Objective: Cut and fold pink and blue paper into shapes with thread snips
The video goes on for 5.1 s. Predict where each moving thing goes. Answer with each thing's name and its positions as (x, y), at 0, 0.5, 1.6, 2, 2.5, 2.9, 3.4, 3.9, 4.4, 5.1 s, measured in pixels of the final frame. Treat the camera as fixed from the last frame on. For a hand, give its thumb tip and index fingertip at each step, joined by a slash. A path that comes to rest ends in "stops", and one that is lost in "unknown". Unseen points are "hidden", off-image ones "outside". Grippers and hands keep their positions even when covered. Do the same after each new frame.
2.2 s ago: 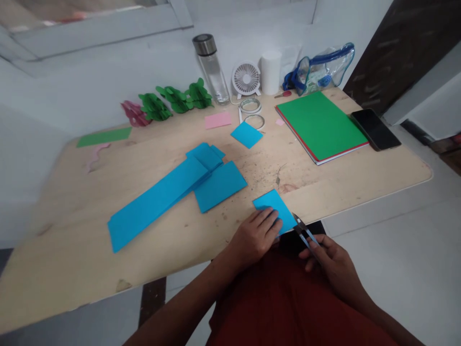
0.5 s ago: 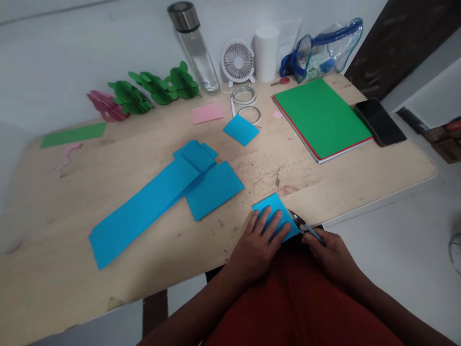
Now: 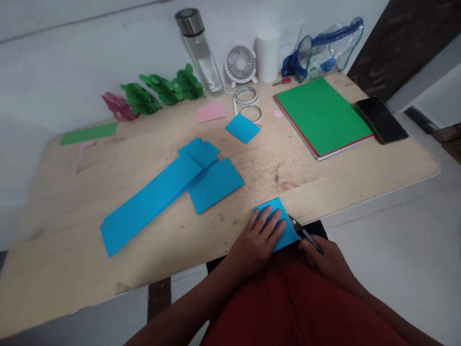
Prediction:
blue-handled thread snips: (305, 235) (306, 231) (305, 225) (299, 220) (339, 201) (300, 171) (305, 178) stops
folded blue paper bundle: (277, 225) (278, 225) (279, 230) (280, 231) (278, 233) (260, 220) (265, 219) (244, 196) (236, 194) (245, 191)
stack of long blue paper strips: (156, 202) (156, 202) (156, 202) (156, 202) (156, 202) (156, 202) (156, 202) (156, 202) (156, 202) (146, 197)
left hand: (275, 242)/(285, 224) (276, 243)/(286, 225) (275, 250)/(288, 233) (274, 251)/(288, 233) (275, 251)/(289, 234) (260, 242)/(260, 212) (271, 244)/(266, 215) (231, 223)/(225, 199) (212, 208)/(213, 189) (152, 213)/(161, 211)
right hand: (303, 240)/(301, 254) (302, 235)/(303, 250) (300, 230)/(301, 245) (297, 228)/(297, 242) (339, 206)/(331, 212) (307, 178)/(306, 170) (290, 220)/(277, 203) (264, 206)/(250, 194) (256, 203)/(243, 191) (260, 202)/(249, 191)

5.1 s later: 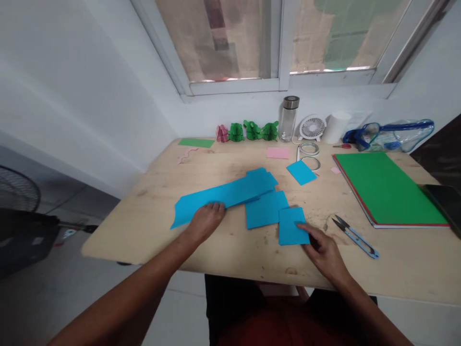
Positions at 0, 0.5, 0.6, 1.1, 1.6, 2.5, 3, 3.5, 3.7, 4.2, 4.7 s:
folded blue paper bundle: (293, 226) (292, 226) (292, 226) (292, 226) (292, 224) (300, 220) (303, 228) (309, 242) (308, 242) (307, 240) (305, 237)
stack of long blue paper strips: (218, 199) (183, 201) (178, 201) stops
stack of small blue paper squares: (262, 180) (262, 180) (262, 180) (257, 183) (265, 179) (273, 175) stops
left hand: (217, 213)/(221, 214) (177, 219)/(186, 214) (172, 218)/(181, 214) (247, 200)/(247, 186) (256, 191)/(258, 181) (260, 226)/(262, 215) (282, 235)/(288, 223) (296, 258)/(299, 255) (293, 254)/(295, 256) (294, 250)/(296, 254) (294, 247)/(294, 253)
right hand: (305, 242)/(297, 227) (305, 243)/(296, 227) (305, 243)/(296, 228) (304, 243)/(295, 228) (305, 244)/(295, 228) (310, 241)/(303, 226) (311, 242)/(304, 230) (316, 259)/(305, 246) (322, 262)/(315, 245) (316, 252)/(311, 256) (316, 252)/(308, 253)

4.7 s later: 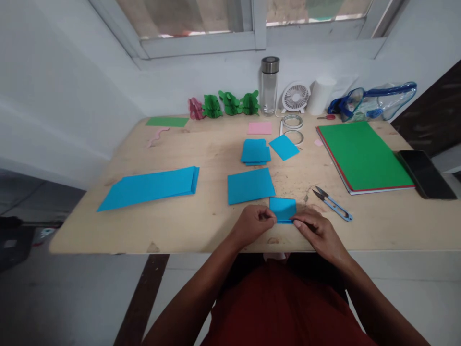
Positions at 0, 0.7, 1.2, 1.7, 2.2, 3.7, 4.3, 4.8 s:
folded blue paper bundle: (283, 210) (282, 224) (282, 224) (282, 224) (282, 224) (282, 217) (283, 221) (283, 221)
creased blue paper strip: hidden (284, 208) (284, 207) (271, 213) (265, 193) (279, 190) (277, 186) (277, 186)
left hand: (275, 221)/(275, 226) (276, 214)/(276, 209) (270, 200)/(267, 198) (264, 204)/(259, 211) (244, 193)/(220, 172) (270, 204)/(275, 191) (273, 221)/(278, 207) (275, 230)/(279, 211)
right hand: (295, 223)/(288, 224) (299, 213)/(295, 213) (296, 207)/(293, 195) (285, 220)/(287, 200) (279, 190)/(273, 176) (288, 238)/(280, 219) (296, 238)/(289, 219) (299, 242)/(292, 222)

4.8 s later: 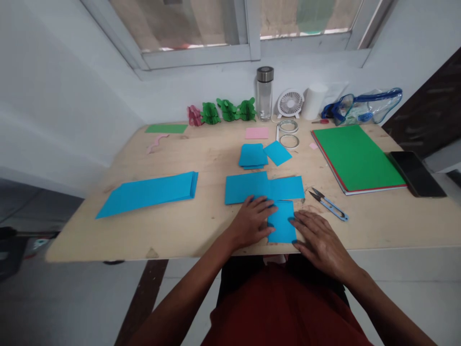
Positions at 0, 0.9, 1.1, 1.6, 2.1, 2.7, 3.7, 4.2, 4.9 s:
creased blue paper strip: hidden (282, 214) (282, 206) (280, 193) (283, 190) (281, 186) (271, 185) (271, 189) (271, 189)
left hand: (273, 231)/(277, 212) (276, 236)/(281, 219) (274, 219)/(278, 217) (267, 196)/(273, 193) (274, 202)/(276, 190) (272, 193)/(274, 185) (242, 186)/(243, 178) (243, 189)/(248, 185) (266, 202)/(263, 187)
right hand: (298, 243)/(290, 222) (298, 223)/(293, 224) (295, 214)/(292, 217) (293, 188)/(291, 199) (279, 192)/(281, 203) (277, 190)/(274, 196) (300, 176)/(308, 187) (297, 185)/(302, 191) (297, 184)/(301, 188)

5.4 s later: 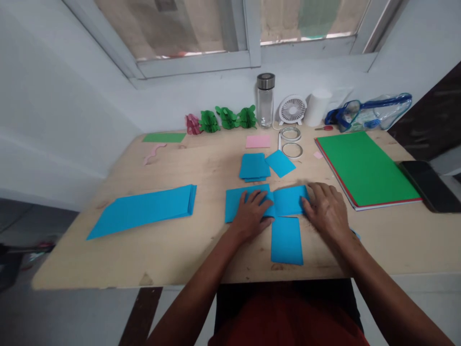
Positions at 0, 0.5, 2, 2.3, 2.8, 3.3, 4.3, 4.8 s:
left hand: (271, 220)/(272, 207) (271, 218)/(273, 207) (272, 216)/(276, 203) (274, 227)/(277, 212) (284, 268)/(280, 255) (282, 264)/(280, 254) (284, 263)/(280, 261) (279, 242)/(282, 249)
right hand: (303, 199)/(306, 189) (283, 199)/(277, 191) (305, 223)/(300, 210) (298, 265)/(289, 240) (300, 263)/(290, 242) (269, 225)/(264, 212) (302, 242)/(290, 228) (315, 245)/(307, 227)

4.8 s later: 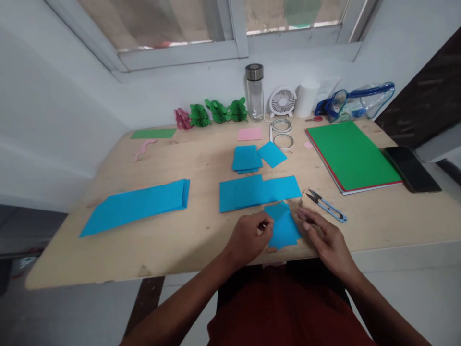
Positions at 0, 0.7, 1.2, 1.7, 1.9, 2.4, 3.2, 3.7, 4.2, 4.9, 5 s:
folded blue paper bundle: (280, 230) (280, 230) (280, 230) (280, 230) (280, 230) (280, 230) (280, 230) (280, 230) (280, 224) (276, 209) (278, 211)
creased blue paper strip: (282, 224) (282, 198) (265, 189) (270, 188) stops
left hand: (271, 225)/(273, 232) (244, 197)/(245, 202) (227, 196)/(230, 201) (258, 203)/(263, 192) (263, 205)/(266, 194) (270, 212)/(269, 200) (272, 218)/(272, 201) (270, 216)/(269, 199) (278, 250)/(277, 240) (268, 222)/(268, 230) (270, 221)/(269, 229)
right hand: (304, 227)/(296, 211) (292, 195)/(289, 184) (280, 183)/(277, 180) (279, 184)/(275, 179) (279, 183)/(276, 179) (282, 182)/(278, 177) (273, 197)/(265, 188) (293, 220)/(281, 207) (293, 244)/(284, 231) (303, 235)/(293, 228) (296, 232)/(286, 225)

